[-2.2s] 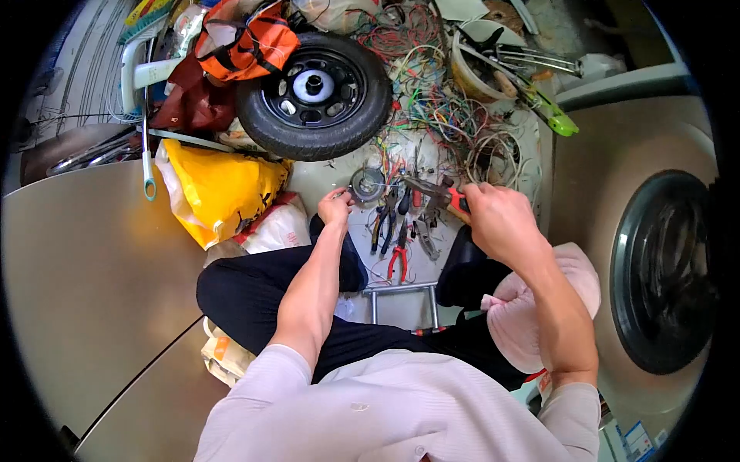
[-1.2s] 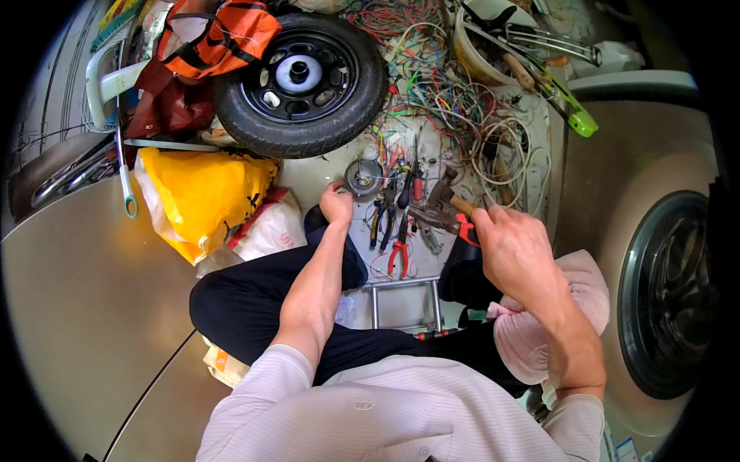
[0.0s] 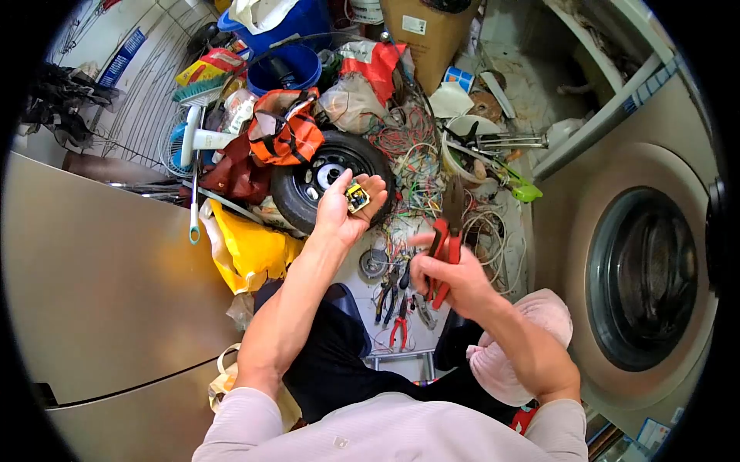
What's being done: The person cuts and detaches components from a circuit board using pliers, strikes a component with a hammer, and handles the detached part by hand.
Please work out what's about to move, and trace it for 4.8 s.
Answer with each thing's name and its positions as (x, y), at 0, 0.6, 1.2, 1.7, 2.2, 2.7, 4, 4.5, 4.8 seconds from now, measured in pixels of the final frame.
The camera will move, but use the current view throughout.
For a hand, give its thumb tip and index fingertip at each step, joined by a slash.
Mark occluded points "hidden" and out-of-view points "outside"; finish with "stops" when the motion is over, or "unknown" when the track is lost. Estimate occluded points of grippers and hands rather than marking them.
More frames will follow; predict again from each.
large red-and-black-handled pliers: (447, 234) (428, 217) (433, 214) (431, 220) (430, 226) (426, 230) (412, 209) (415, 213) (419, 226)
small circuit board with yellow transformer: (356, 198) (366, 170) (372, 176) (373, 168) (387, 178) (369, 189) (356, 186) (375, 194) (374, 200)
left hand: (346, 171)/(361, 175) (348, 135)/(371, 140) (367, 145)/(374, 147) (395, 157)/(397, 158) (411, 169)/(412, 171) (353, 151)/(378, 162) (338, 147)/(352, 160) (378, 158)/(383, 176) (375, 161)/(382, 179)
right hand: (422, 259)/(412, 247) (423, 230)/(430, 211) (442, 229)/(441, 209) (442, 232)/(444, 222) (437, 246)/(443, 228) (430, 243)/(433, 226) (429, 215)/(429, 206) (429, 221)/(432, 209) (434, 233)/(435, 223)

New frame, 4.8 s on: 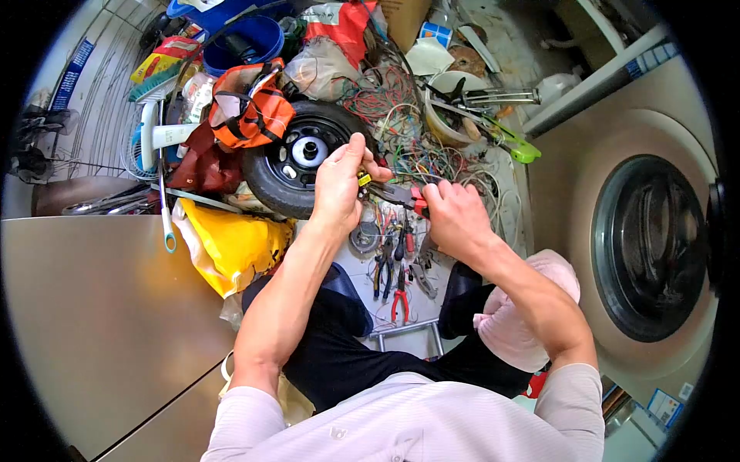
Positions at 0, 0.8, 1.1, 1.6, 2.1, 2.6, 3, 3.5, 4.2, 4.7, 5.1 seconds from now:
large red-and-black-handled pliers: (416, 201) (407, 202) (409, 188) (413, 184) (400, 186) (403, 186) (401, 192) (412, 187) (412, 180) (409, 189) (412, 192)
small circuit board with yellow transformer: (363, 179) (336, 163) (322, 160) (321, 160) (324, 155) (332, 158) (322, 157) (341, 166) (346, 179) (350, 190) (351, 191)
left hand: (358, 133)/(369, 153) (300, 118)/(321, 133) (283, 125)/(306, 135) (281, 125)/(303, 135) (294, 126)/(310, 132) (298, 124)/(318, 130) (309, 114)/(320, 124) (327, 122)/(338, 135) (334, 142)/(341, 154) (345, 156)/(349, 166) (348, 158)/(350, 169)
right hand: (434, 208)/(434, 196) (396, 225)/(399, 216) (418, 201)/(417, 183) (401, 204)/(404, 193) (418, 201)/(408, 170) (426, 199)/(413, 165) (425, 205)/(416, 190) (431, 195)/(425, 175) (427, 176)/(418, 146) (421, 185)/(407, 157) (421, 190)/(409, 160)

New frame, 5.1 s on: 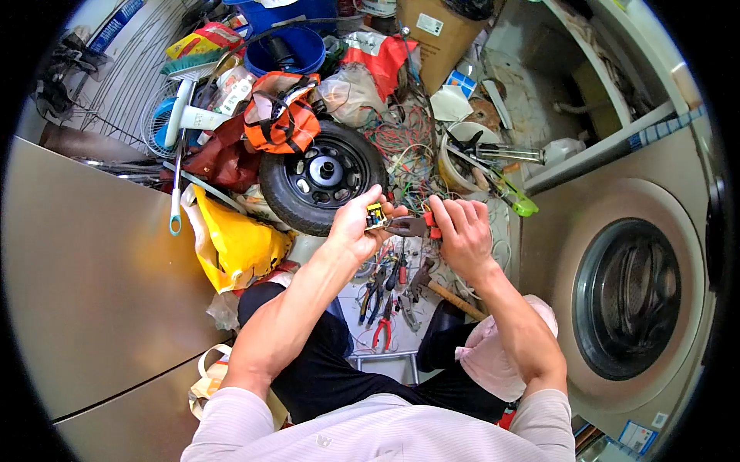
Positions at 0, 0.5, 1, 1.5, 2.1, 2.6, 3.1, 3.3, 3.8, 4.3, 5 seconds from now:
large red-and-black-handled pliers: (430, 225) (429, 221) (436, 219) (433, 226) (429, 224) (422, 241) (425, 248) (428, 251) (426, 261) (438, 257) (438, 263)
small circuit board with yellow transformer: (375, 215) (374, 205) (383, 206) (383, 203) (380, 204) (377, 207) (378, 201) (377, 206) (369, 222) (337, 267) (337, 265)
left hand: (378, 184)/(378, 194) (369, 173)/(375, 186) (377, 171)/(384, 187) (377, 166)/(384, 182) (370, 167)/(380, 180) (371, 166)/(383, 184) (375, 156)/(386, 171) (400, 195)/(400, 192) (393, 220)/(392, 211) (347, 266)/(341, 259) (347, 267)/(342, 263)
right hand: (437, 225)/(433, 197) (446, 225)/(446, 199) (452, 219)/(450, 201) (449, 235)/(443, 216) (443, 229)/(440, 204) (427, 250)/(427, 238) (412, 265)/(411, 269) (422, 266)/(413, 275) (429, 277)/(412, 286) (431, 276)/(434, 280) (432, 280)/(430, 278)

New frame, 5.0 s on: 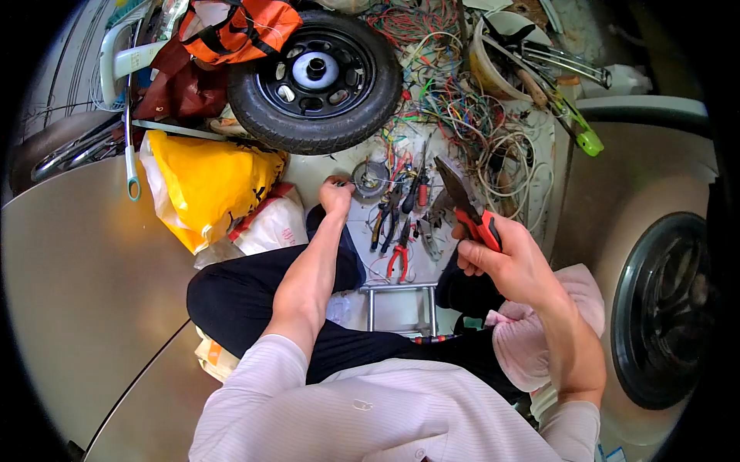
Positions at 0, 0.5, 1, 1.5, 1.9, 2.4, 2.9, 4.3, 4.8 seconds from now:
large red-and-black-handled pliers: (473, 218) (472, 225) (471, 220) (514, 199) (525, 195) (523, 169) (528, 160) (507, 150) (486, 173)
small circuit board with yellow transformer: (341, 184) (343, 184) (345, 185) (373, 166) (407, 159) (419, 102) (439, 97) (429, 128) (419, 150)
left hand: (353, 185)/(347, 180) (355, 187)/(346, 180) (355, 188)/(347, 181) (357, 135)/(386, 131) (406, 103)/(446, 110) (394, 51)/(447, 49) (417, 40)/(470, 45) (427, 60)/(454, 86) (435, 98)/(440, 122)
right hand: (463, 245)/(459, 238) (461, 250)/(464, 248) (464, 247)/(468, 244) (486, 227)/(480, 212) (494, 235)/(484, 225) (512, 196)/(473, 189) (517, 198)/(512, 156) (537, 168)/(541, 121) (511, 182)/(508, 138)

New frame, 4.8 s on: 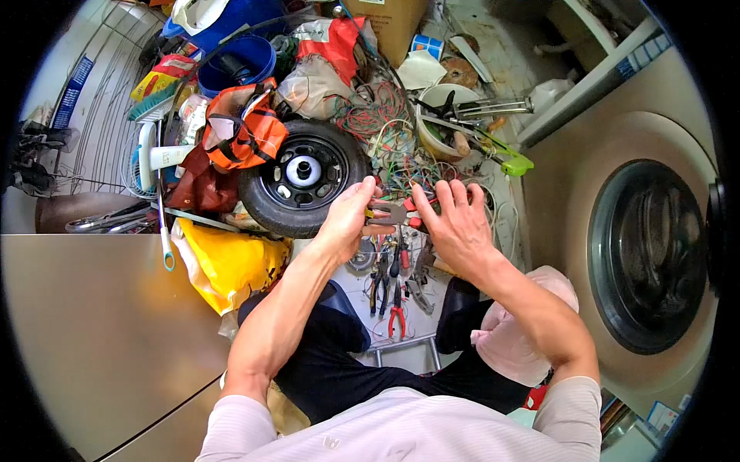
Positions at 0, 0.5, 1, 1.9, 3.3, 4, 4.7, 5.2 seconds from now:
large red-and-black-handled pliers: (414, 215) (410, 226) (419, 204) (398, 257) (395, 265) stops
small circuit board with yellow transformer: (369, 213) (366, 221) (368, 205) (347, 185) (367, 216) (367, 211) stops
left hand: (370, 177)/(380, 191) (368, 186)/(379, 201) (354, 165)/(383, 181) (328, 168)/(355, 159) (358, 184)/(384, 212) (360, 180)/(385, 208) (349, 173)/(376, 195) (352, 177)/(375, 200)
right hand: (435, 216)/(421, 187) (431, 231)/(424, 207) (429, 219)/(431, 210) (407, 290)/(386, 278) (401, 302)/(373, 289) (407, 312)/(371, 282) (405, 303)/(370, 278) (402, 307)/(369, 289)

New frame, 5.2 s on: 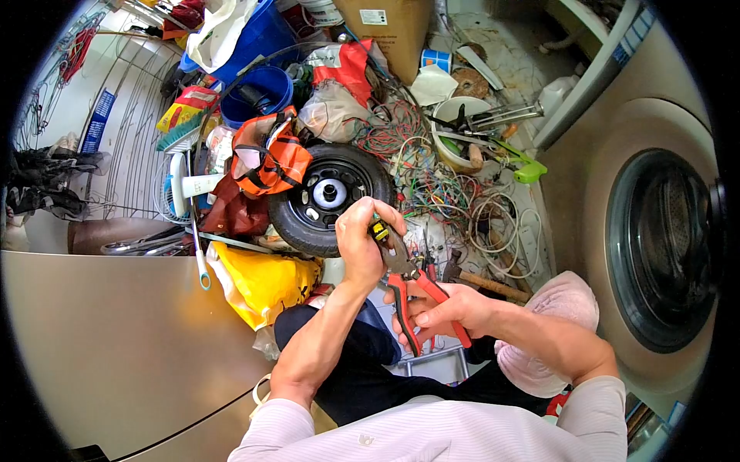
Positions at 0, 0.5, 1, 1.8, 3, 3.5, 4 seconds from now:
large red-and-black-handled pliers: (410, 280) (408, 284) (411, 288) (428, 254) (427, 225) (425, 240) (428, 247)
small circuit board with yellow transformer: (378, 229) (376, 236) (371, 246) (373, 220) (381, 228) stops
left hand: (365, 201)/(388, 219) (368, 208)/(388, 228) (370, 223)/(385, 240) (358, 183)/(382, 204) (374, 190)/(392, 210) (376, 198)/(391, 225) (374, 197)/(392, 221)
right hand: (417, 316)/(388, 301) (413, 318)/(392, 310) (419, 318)/(401, 321) (426, 277)/(438, 281) (452, 225)/(441, 194) (449, 244)/(443, 228) (447, 258)/(446, 240)

